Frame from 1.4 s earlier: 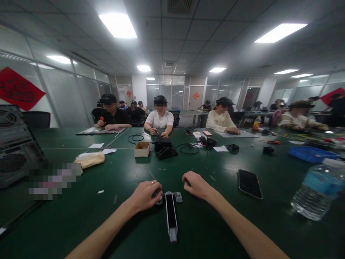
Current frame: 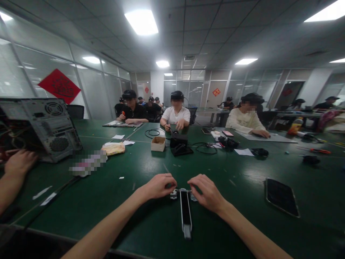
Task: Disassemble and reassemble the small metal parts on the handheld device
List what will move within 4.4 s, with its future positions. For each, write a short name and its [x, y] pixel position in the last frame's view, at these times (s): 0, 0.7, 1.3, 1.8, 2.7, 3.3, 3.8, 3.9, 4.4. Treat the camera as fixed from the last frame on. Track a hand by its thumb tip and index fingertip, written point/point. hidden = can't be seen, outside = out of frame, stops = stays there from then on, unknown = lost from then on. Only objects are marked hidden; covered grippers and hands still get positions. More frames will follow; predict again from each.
right hand: [192, 186]/[188, 186] [195, 190]/[194, 191] [193, 193]/[193, 191] stops

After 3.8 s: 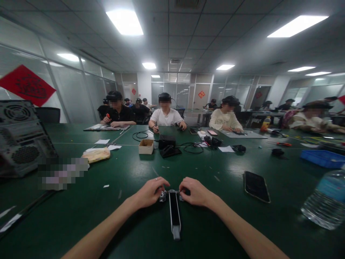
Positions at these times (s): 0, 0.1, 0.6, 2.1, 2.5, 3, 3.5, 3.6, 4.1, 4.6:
long black and silver metal device: [174, 213] [175, 213] [174, 213] [230, 164] hidden hidden hidden hidden hidden [235, 166]
small metal bracket plate: [163, 196] [162, 196] [162, 196] [221, 162] [221, 162] stops
left hand: [160, 190]/[169, 188] [160, 190]/[169, 187] [159, 189]/[168, 185] [157, 184]/[163, 182] [158, 185]/[163, 185] stops
right hand: [182, 193]/[181, 193] [182, 193]/[181, 193] [182, 193]/[181, 193] [227, 163]/[228, 160] [228, 163]/[223, 160] [229, 165]/[223, 158] [228, 167]/[222, 158] [227, 167]/[223, 157] [227, 166]/[223, 160] [227, 164]/[233, 158]

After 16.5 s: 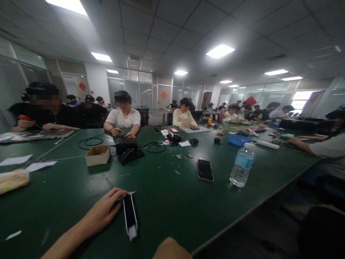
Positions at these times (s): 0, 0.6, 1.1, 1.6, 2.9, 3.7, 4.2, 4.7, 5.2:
small metal bracket plate: [179, 156] [179, 156] [179, 156] [179, 156] [179, 156] [179, 156] [179, 156] [179, 156] [147, 193]
small metal bracket plate: [190, 157] [190, 157] [190, 157] [190, 157] [190, 157] [190, 157] [190, 157] [190, 157] [154, 199]
bunch of small nuts and washers: [184, 158] [184, 158] [184, 158] [184, 158] [184, 158] [184, 158] [184, 158] [184, 158] [140, 191]

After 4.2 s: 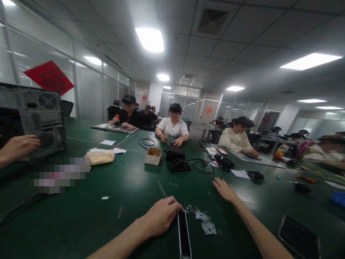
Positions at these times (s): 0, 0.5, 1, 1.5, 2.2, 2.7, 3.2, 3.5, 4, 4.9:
small metal bracket plate: [202, 216] [202, 216] [199, 216] hidden hidden hidden [202, 209] [202, 209] [202, 210] [205, 205]
small metal bracket plate: [209, 228] [209, 228] [206, 229] hidden hidden hidden [208, 221] [208, 221] [209, 217] [209, 212]
bunch of small nuts and washers: [191, 209] [191, 209] [191, 208] [190, 212] [191, 207] [191, 205] [199, 210] stops
right hand: [214, 183]/[214, 178] [206, 199]/[202, 190] [196, 208]/[192, 203] [193, 218]/[186, 211] [196, 209]/[189, 208] [197, 210]/[188, 204] [204, 201]/[196, 194] [205, 204]/[199, 200] [199, 212]/[196, 203] [212, 206]/[209, 207]

